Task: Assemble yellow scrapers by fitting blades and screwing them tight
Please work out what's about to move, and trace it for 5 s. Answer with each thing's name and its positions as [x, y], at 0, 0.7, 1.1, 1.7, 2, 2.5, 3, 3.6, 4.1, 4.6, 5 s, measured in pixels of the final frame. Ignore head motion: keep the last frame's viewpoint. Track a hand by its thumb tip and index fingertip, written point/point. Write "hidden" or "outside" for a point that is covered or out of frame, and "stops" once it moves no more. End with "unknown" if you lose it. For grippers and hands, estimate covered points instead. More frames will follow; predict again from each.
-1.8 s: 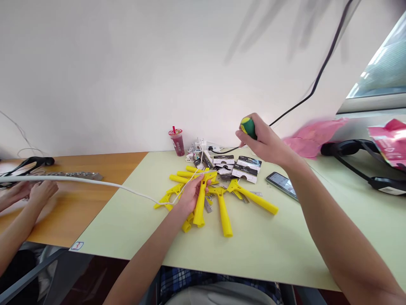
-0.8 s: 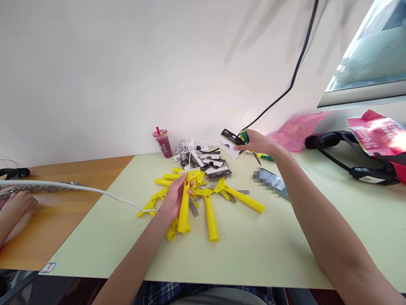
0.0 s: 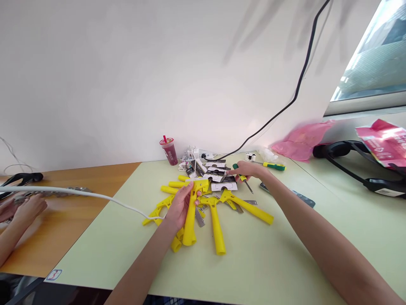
green and yellow screwdriver: [240, 172] [230, 168] [228, 172] [228, 171] [231, 165] [208, 171] [205, 179] [207, 175] stops
yellow scraper with blade: [191, 212] [191, 211] [192, 212] [192, 212] [194, 211] [200, 212] [200, 212] [198, 210] [197, 212] stops
left hand: [196, 180]/[194, 185] [196, 180]/[194, 186] [198, 181]/[194, 186] [198, 181]/[195, 186] [196, 181]/[194, 184] [202, 186]/[197, 182] [200, 186]/[200, 186] stops
right hand: [222, 176]/[235, 172] [219, 175]/[225, 172] [226, 178]/[226, 175] [224, 178]/[226, 175] [228, 169]/[232, 170] [198, 179]/[201, 179] [199, 183]/[201, 185] [199, 185]/[199, 184] [200, 187]/[201, 185] [201, 189]/[203, 187] [196, 187]/[205, 183]

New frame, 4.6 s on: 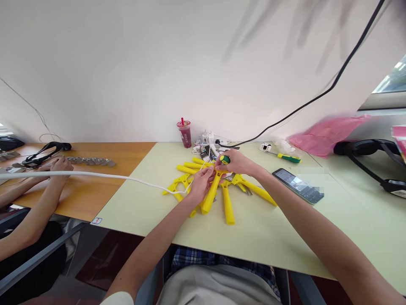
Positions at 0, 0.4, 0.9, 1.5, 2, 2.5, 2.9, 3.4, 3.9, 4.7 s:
green and yellow screwdriver: [225, 160] [226, 158] [243, 148] [237, 153] [222, 155] [220, 153] [224, 155] stops
yellow scraper with blade: [212, 189] [211, 190] [215, 194] [215, 196] [214, 195] [213, 193] [214, 194] stops
left hand: [217, 164]/[219, 168] [218, 165]/[217, 168] [227, 175]/[227, 178] [228, 177]/[230, 180] [224, 175]/[228, 178] [221, 173]/[225, 175] stops
right hand: [218, 170]/[219, 168] [213, 167]/[221, 165] [231, 130]/[233, 152] [225, 135]/[230, 152] [214, 149]/[215, 148] [215, 152]/[212, 146] [218, 154]/[214, 149] [219, 155]/[217, 152] [216, 154]/[220, 154] [217, 156]/[213, 155]

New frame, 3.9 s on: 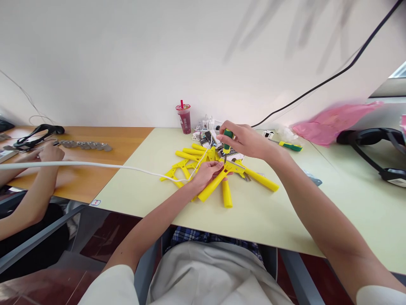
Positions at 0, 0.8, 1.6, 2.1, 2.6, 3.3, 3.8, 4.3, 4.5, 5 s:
green and yellow screwdriver: [227, 141] [226, 141] [228, 140] [224, 139] [222, 140] [232, 124] [236, 126] [240, 140] [241, 144] [256, 130]
yellow scraper with blade: [214, 182] [214, 181] [213, 180] [213, 180] [213, 179] [208, 168] [205, 156] [208, 139] [215, 129] [221, 85]
black and white packaging card: hidden hidden hidden hidden hidden [231, 153] [231, 153] [231, 152] [231, 152] [231, 131]
left hand: [225, 163]/[225, 165] [222, 161]/[224, 162] [220, 160]/[223, 162] [221, 159]/[222, 162] [219, 159]/[220, 161] [220, 150]/[213, 149] [207, 142]/[204, 148] [215, 141]/[212, 132] [219, 133]/[218, 123] [229, 63]/[213, 61]
right hand: [217, 137]/[221, 138] [218, 139]/[214, 139] [220, 145]/[219, 140] [218, 149]/[217, 140] [217, 150]/[217, 141] [220, 137]/[225, 125] [226, 134]/[234, 131] unknown

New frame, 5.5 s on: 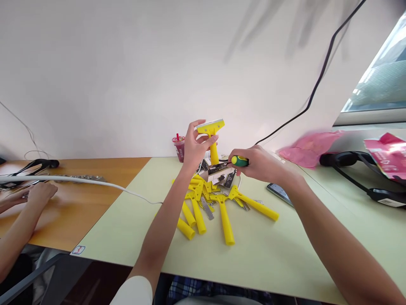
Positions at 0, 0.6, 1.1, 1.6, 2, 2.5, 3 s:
green and yellow screwdriver: [240, 161] [238, 161] [240, 158] [240, 161] [250, 155] [253, 149] [259, 146]
yellow scraper with blade: [213, 142] [211, 154] [218, 172] [221, 187] [231, 182] [228, 179] [230, 168]
black and white packaging card: [221, 168] [218, 168] [218, 160] [221, 168] [227, 164] [228, 160] [228, 144]
left hand: [222, 135]/[205, 123] [207, 132]/[193, 137] [226, 152]/[220, 152] [215, 165]/[221, 165] [222, 141]/[226, 150] [229, 156]/[225, 149] [226, 139]/[218, 135]
right hand: [232, 166]/[232, 166] [233, 164]/[230, 164] [239, 160]/[230, 158] [231, 163]/[234, 163] [236, 158]/[240, 159] [236, 152]/[239, 151] [234, 150]/[246, 151]

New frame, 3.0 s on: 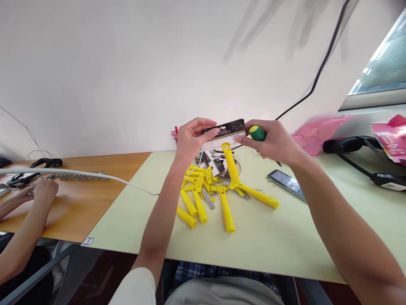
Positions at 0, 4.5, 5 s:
yellow scraper with blade: [229, 158] [249, 184] [249, 184]
black and white packaging card: [225, 133] [248, 170] [248, 170]

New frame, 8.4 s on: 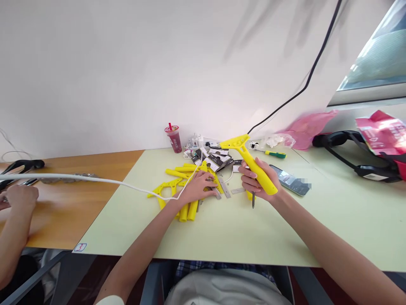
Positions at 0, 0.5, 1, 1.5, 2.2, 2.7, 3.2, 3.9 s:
green and yellow screwdriver: [253, 191] [248, 203] [240, 206] [240, 207] [234, 197] [234, 194] [247, 180] [245, 180]
yellow scraper handle: [252, 165] [241, 179] [228, 193] [228, 196] [233, 210] [238, 215] [239, 198] [239, 199]
metal scraper blade: [215, 192] [207, 175] [207, 167] [199, 173] [212, 185] [213, 195] [226, 172] [224, 175]
left hand: [218, 193]/[219, 188] [208, 174]/[208, 177] [205, 170]/[205, 173] [202, 169]/[202, 171] [218, 182]/[216, 186] [222, 191]/[217, 194] [206, 184]/[207, 179] [213, 186]/[215, 188]
right hand: [251, 160]/[245, 167] [236, 169]/[230, 179] [221, 184]/[219, 195] [218, 186]/[218, 198] [216, 187]/[218, 194] [215, 188]/[225, 193] [231, 168]/[237, 175] [230, 170]/[235, 176]

